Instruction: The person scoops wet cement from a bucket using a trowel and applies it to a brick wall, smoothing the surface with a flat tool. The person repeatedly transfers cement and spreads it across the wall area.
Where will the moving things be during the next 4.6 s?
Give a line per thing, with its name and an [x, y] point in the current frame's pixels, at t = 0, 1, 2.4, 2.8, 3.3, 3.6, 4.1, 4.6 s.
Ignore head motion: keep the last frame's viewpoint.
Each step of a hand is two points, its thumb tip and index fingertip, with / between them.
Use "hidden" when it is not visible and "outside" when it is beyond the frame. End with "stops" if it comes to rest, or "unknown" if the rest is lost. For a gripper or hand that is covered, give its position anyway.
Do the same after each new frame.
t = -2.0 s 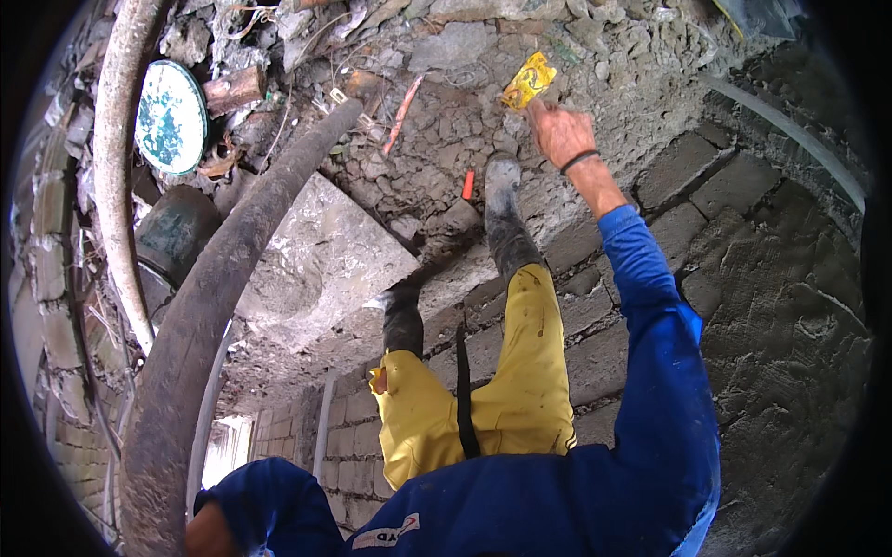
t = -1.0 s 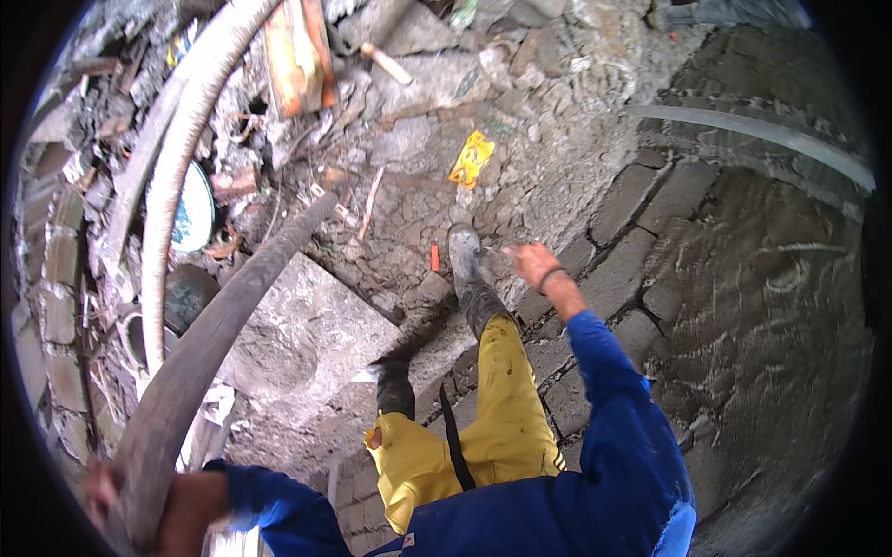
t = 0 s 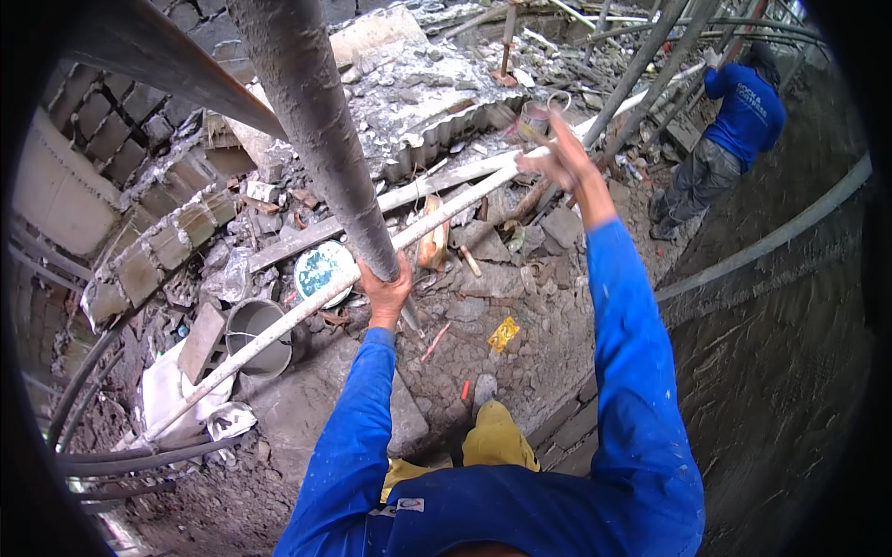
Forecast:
wooden plastering float: [433, 234] [433, 234] [427, 235] [425, 238] [473, 310] [414, 383] [337, 439] [353, 487]
wooden-handled steel trowel: [467, 248] [467, 248] [467, 248] [462, 244] [516, 302] [555, 359] [432, 383] [347, 380]
left hand: [400, 257]/[377, 250] [349, 430]/[376, 415] [440, 254]/[427, 247] [437, 254]/[426, 250] [458, 319]/[455, 322] [374, 395]/[384, 394] [322, 444]/[341, 443] [365, 500]/[371, 490]
right hand: [552, 121]/[552, 127] [343, 457]/[329, 435] [477, 295]/[478, 285] [469, 275]/[471, 274] [535, 337]/[531, 338] [528, 408]/[521, 402] [448, 424]/[455, 418] [368, 378]/[370, 370]

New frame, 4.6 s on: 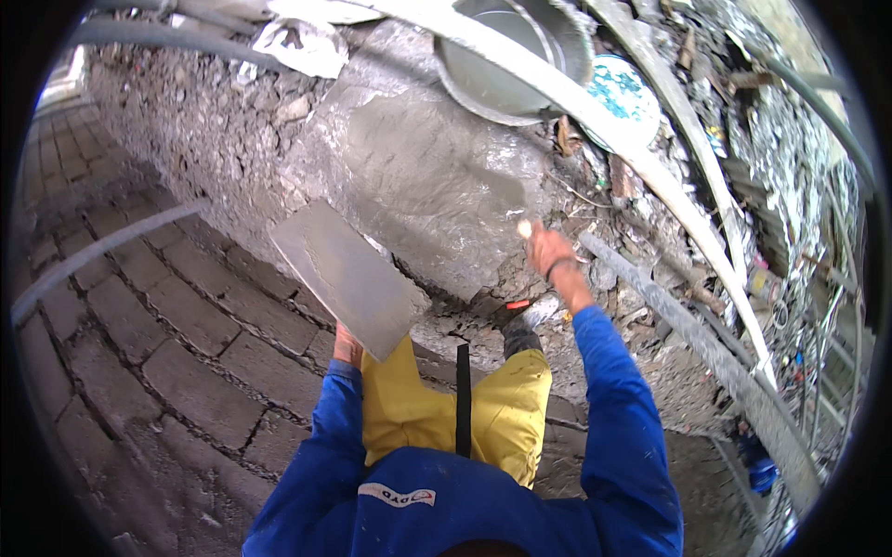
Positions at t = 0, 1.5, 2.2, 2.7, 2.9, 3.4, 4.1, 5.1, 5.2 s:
wooden plastering float: [348, 276] [372, 248] [376, 251] [382, 257] [381, 255] [383, 255] [380, 252] stops
wooden-handled steel trowel: [516, 212] [441, 199] [458, 151] [458, 194] [519, 174] [458, 195] [436, 210] [484, 129] [481, 117]
left hand: [341, 299]/[359, 292] [357, 267]/[378, 258] [356, 269]/[379, 266] [362, 274]/[386, 269] [364, 273]/[385, 268] [362, 271]/[384, 269] [360, 270]/[382, 269] [350, 266]/[378, 264] [352, 267]/[380, 264]
right hand: [532, 242]/[539, 234] [451, 216]/[472, 211] [472, 181]/[498, 174] [485, 228]/[486, 213] [525, 215]/[532, 205] [486, 222]/[485, 207] [437, 223]/[450, 222] [485, 172]/[499, 162] [484, 157]/[496, 146]

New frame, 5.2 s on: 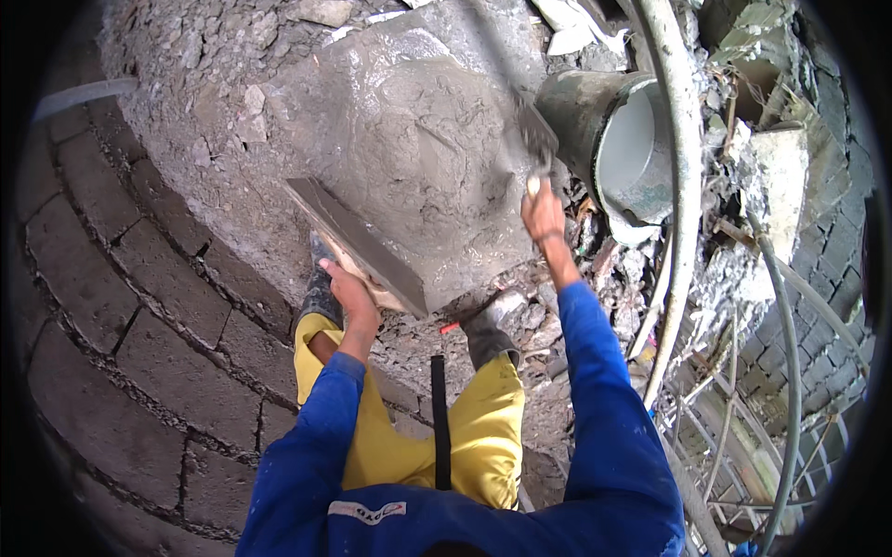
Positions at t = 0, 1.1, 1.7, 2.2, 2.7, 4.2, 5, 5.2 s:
wooden plastering float: [357, 245] [347, 232] [330, 237] [328, 239] [354, 231] [358, 232] [342, 226] [341, 223]
wooden-handled steel trowel: [537, 150] [463, 223] [470, 272] [416, 230] [482, 230] [450, 249] [471, 73] [478, 162]
left hand: [322, 262]/[348, 260] [316, 247]/[338, 243] [299, 252]/[321, 244] [301, 253]/[320, 247] [314, 241]/[345, 239] [324, 241]/[347, 241] [304, 242]/[333, 235] [302, 239]/[331, 234]
right hand: [523, 195]/[537, 189] [455, 238]/[460, 242] [467, 315]/[472, 314] [403, 240]/[413, 251] [500, 268]/[494, 283] [444, 254]/[448, 261] [490, 119]/[494, 115] [499, 184]/[497, 177]

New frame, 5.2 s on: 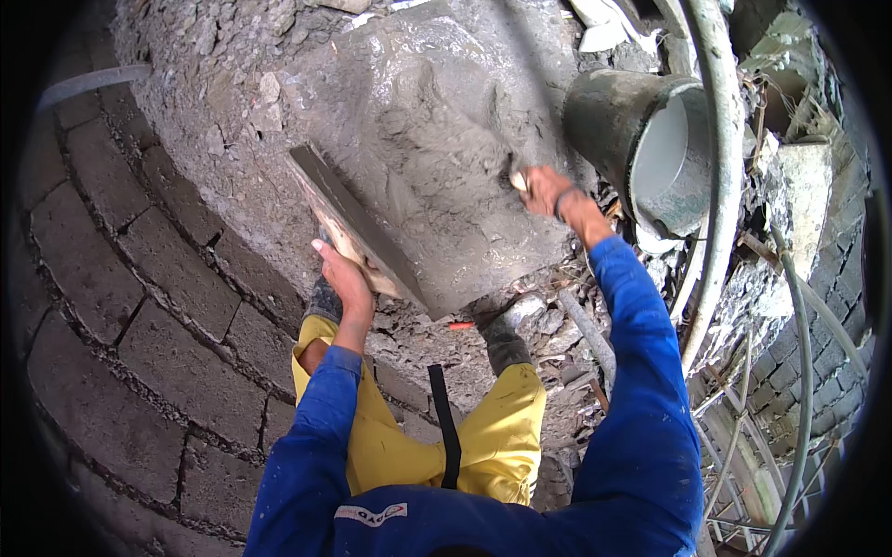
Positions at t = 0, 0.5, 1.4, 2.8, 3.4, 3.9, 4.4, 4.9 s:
wooden plastering float: [357, 227] [364, 233] [367, 229] [332, 230] [343, 231] [367, 236] [389, 245] [391, 233]
wooden-handled steel trowel: [505, 167] [475, 236] [471, 246] [438, 217] [416, 229] [443, 298] [499, 244] [496, 249]
left hand: [315, 243]/[346, 237] [322, 243]/[361, 243] [317, 243]/[355, 243] [293, 249]/[320, 253] [308, 251]/[333, 252] [327, 247]/[360, 254] [347, 249]/[371, 251] [345, 234]/[375, 244]
right hand: [525, 191]/[524, 184] [485, 279]/[493, 268] [461, 252]/[478, 255] [427, 214]/[429, 230] [415, 253]/[423, 260] [463, 330]/[469, 336] [493, 260]/[497, 266] [514, 242]/[500, 262]

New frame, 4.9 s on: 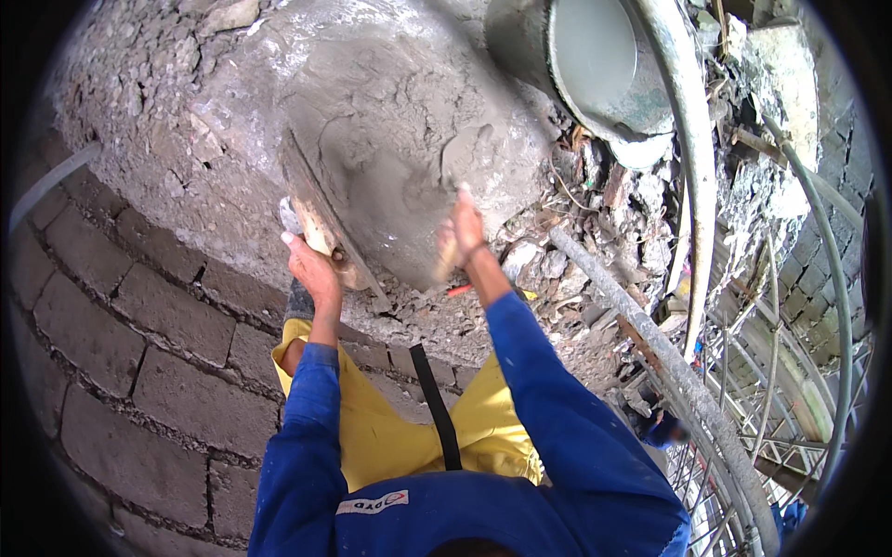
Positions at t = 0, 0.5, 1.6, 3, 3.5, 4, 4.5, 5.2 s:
wooden plastering float: [332, 219] [326, 223] [356, 223] [343, 221] [317, 236] [317, 194] [413, 154] [535, 373]
wooden-handled steel trowel: [449, 202] [484, 182] [457, 205] [484, 303] [410, 235] [465, 352] [481, 444] [433, 430]
left hand: [285, 233]/[321, 233] [290, 245]/[319, 236] [333, 231]/[347, 223] [325, 256]/[338, 246] [308, 249]/[320, 241] [287, 242]/[306, 235] [374, 198]/[389, 206] [523, 380]/[508, 378]
right hand: [466, 189]/[458, 214] [503, 227]/[512, 216] [467, 238]/[473, 226] [465, 360]/[470, 352] [404, 242]/[413, 256] [462, 331]/[471, 340] [427, 503]/[434, 491] [413, 434]/[402, 431]

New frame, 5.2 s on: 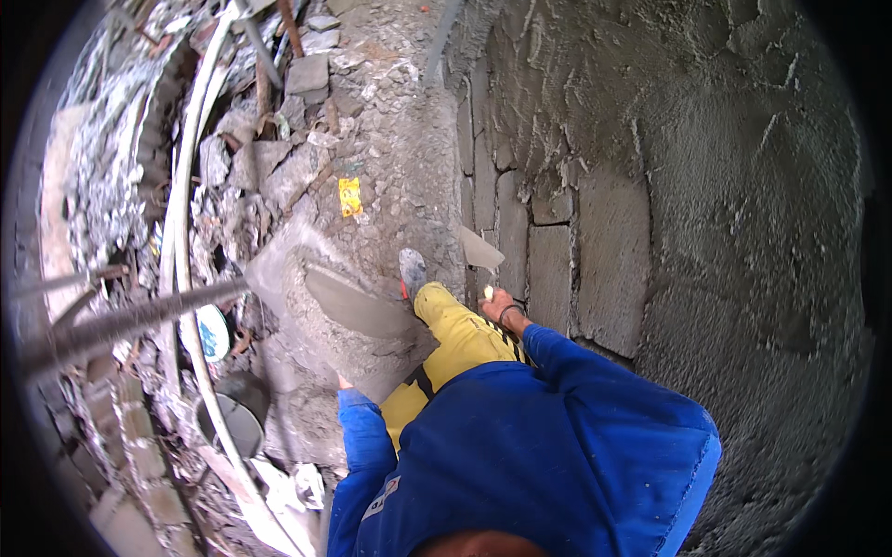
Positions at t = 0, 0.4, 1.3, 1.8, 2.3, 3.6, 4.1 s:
wooden plastering float: [339, 306] [385, 207] [487, 243] [554, 197] [740, 135] [541, 155] [542, 118]
wooden-handled steel trowel: [484, 262] [481, 267] [486, 326] [530, 316] [629, 289] [610, 170] [583, 239]
left hand: [337, 358]/[351, 346] [356, 242]/[370, 237] [473, 228]/[482, 235] [544, 168]/[543, 198] [722, 52]/[714, 94] [508, 146]/[525, 157] [502, 148]/[517, 159]
right hand: [482, 300]/[491, 298] [471, 299]/[477, 304] [473, 334]/[482, 338] [511, 324]/[517, 334] [595, 313]/[605, 323] [576, 271]/[588, 282] [587, 321]/[615, 322]

